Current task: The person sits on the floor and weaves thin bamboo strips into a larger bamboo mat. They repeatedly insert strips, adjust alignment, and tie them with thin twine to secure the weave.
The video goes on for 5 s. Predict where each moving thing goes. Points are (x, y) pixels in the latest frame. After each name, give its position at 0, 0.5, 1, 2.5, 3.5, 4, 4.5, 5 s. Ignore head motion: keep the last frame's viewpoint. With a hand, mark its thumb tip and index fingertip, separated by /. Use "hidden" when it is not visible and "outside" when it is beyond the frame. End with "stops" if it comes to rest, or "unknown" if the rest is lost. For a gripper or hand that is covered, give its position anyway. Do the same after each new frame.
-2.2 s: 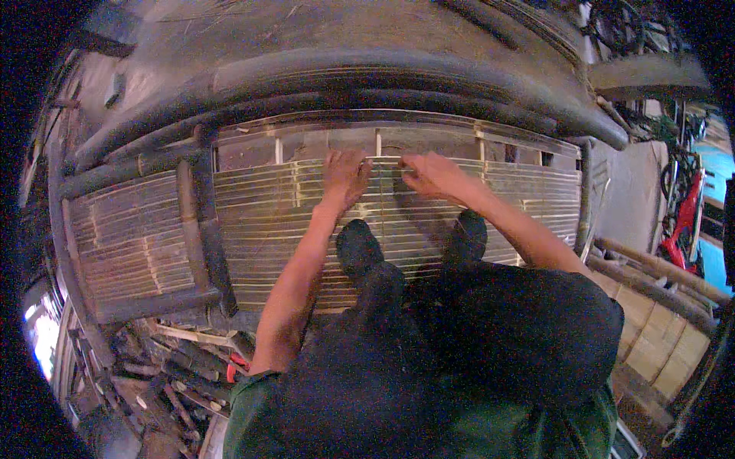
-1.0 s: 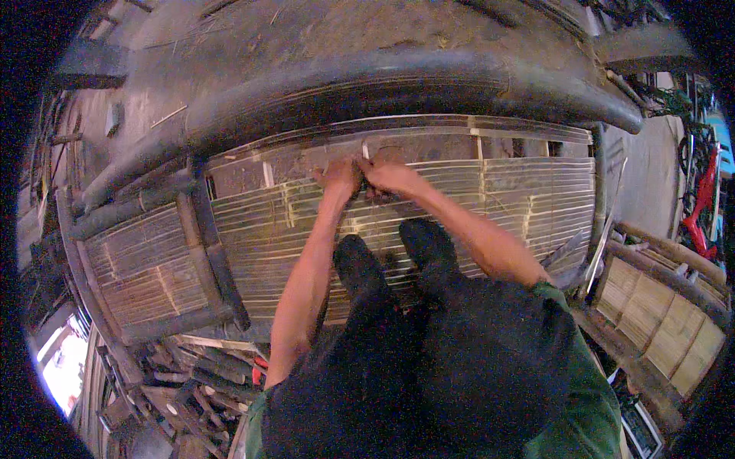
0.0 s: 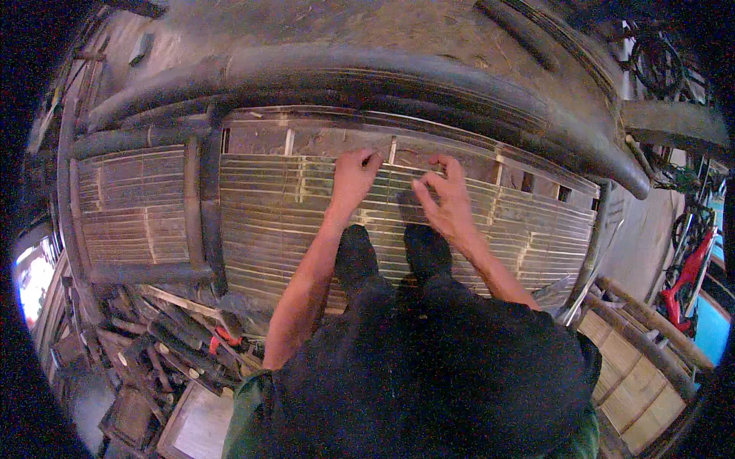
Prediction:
thin brown twine: (404, 164) (460, 209) (336, 158) hidden hidden hidden hidden hidden
thin brown twine: hidden hidden hidden (456, 125) (311, 118) (300, 150) (297, 152) (292, 150)
left hand: (377, 157)/(375, 157) (398, 174)/(396, 163) (283, 122)/(312, 134) (356, 263)/(351, 235) (286, 161)/(278, 150) (294, 147)/(294, 147) (285, 139)/(292, 142) (285, 137)/(294, 139)
right hand: (419, 183)/(426, 177) (529, 269)/(523, 277) (424, 147)/(404, 165) (491, 140)/(494, 129) (326, 99)/(325, 88) (293, 149)/(308, 144) (299, 151)/(300, 149) (296, 153)/(306, 156)

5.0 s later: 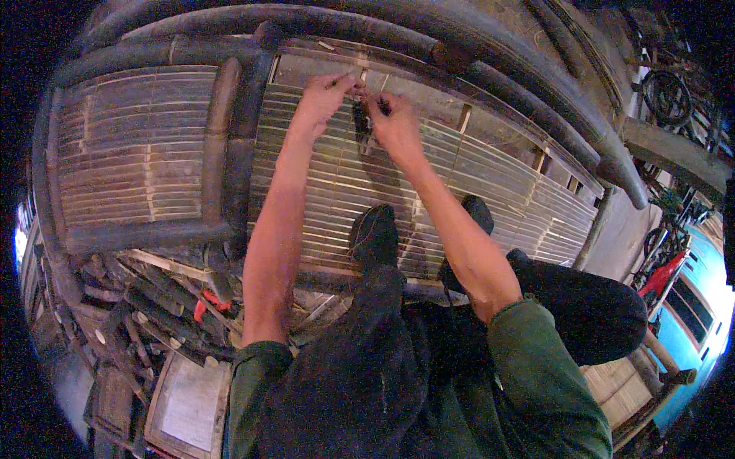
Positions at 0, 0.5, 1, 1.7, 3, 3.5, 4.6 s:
thin brown twine: (359, 94) (360, 135) (232, 149) (236, 188) hidden hidden hidden
long thin bamboo strip: (469, 93) (469, 93) (469, 93) (469, 93) (469, 93) (468, 97) (438, 119)
left hand: (355, 78)/(360, 84) (378, 188)/(378, 181) (80, 284)/(106, 296) (96, 391)/(133, 387) (379, 113)/(386, 91) (421, 99)/(421, 76) (393, 105)/(386, 96)
right hand: (369, 99)/(375, 104) (414, 24)/(363, 36) (394, 77)/(381, 93) (363, 88)/(335, 112) (558, 259)/(560, 258) (525, 137)/(529, 123) (487, 135)/(489, 139)

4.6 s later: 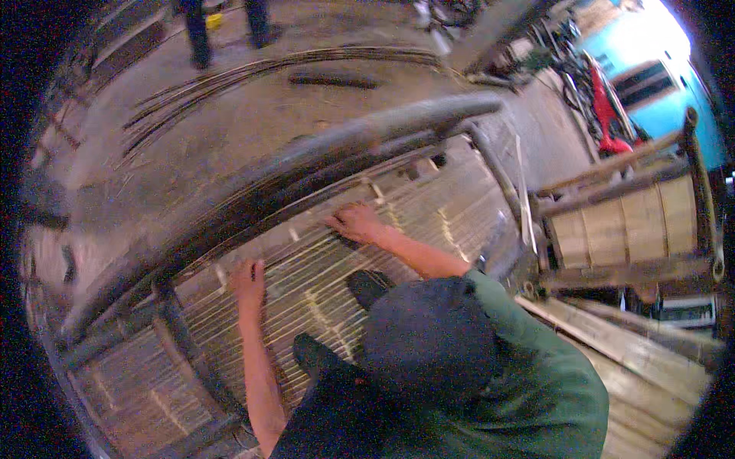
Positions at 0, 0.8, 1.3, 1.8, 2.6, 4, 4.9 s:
long thin bamboo strip: (299, 242) (306, 238) (297, 246) (296, 245) (285, 252) (291, 246) (291, 246)
left hand: (259, 264)/(253, 261) (266, 261)/(262, 258) (247, 273)/(240, 272) (257, 283)/(256, 275) (226, 292)/(224, 287) (226, 283)/(222, 278) (222, 276)/(222, 278)
right hand: (330, 222)/(341, 219) (334, 230)/(338, 225) (322, 237)/(328, 228) (333, 231)/(338, 228) (332, 224)/(335, 217) (233, 278)/(234, 287) (224, 275)/(236, 266)

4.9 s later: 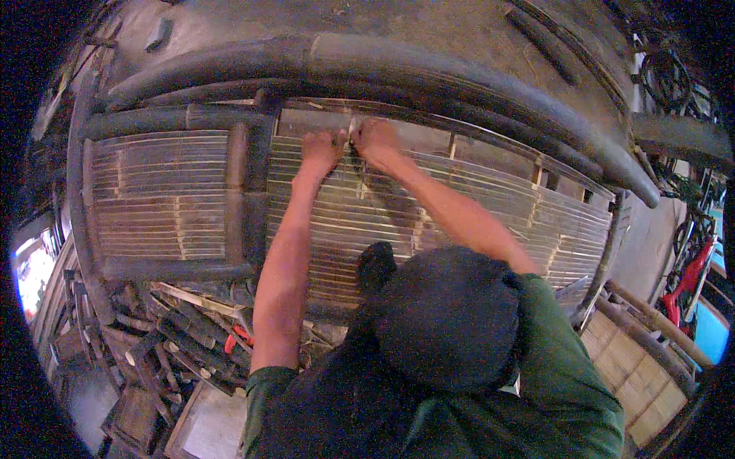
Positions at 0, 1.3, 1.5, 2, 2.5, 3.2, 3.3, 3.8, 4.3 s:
thin brown twine: (349, 140) (351, 135) (350, 132) (352, 179) (291, 206) (262, 262) (265, 269) (289, 269) hidden
left hand: (342, 134)/(337, 135) (337, 125)/(346, 128) (340, 122)/(350, 124) (339, 149)/(335, 139) (243, 229)/(276, 252) (169, 436)/(197, 441) (174, 432)/(201, 440) (224, 370)/(221, 361) (432, 164)/(427, 148)
right hand: (348, 135)/(364, 134) (355, 143)/(354, 136) (348, 136)/(346, 137) (369, 217)/(377, 221) (370, 201)/(380, 236) (354, 145)/(330, 167) (356, 136)/(329, 154) (340, 161)/(335, 173) (463, 185)/(473, 175)

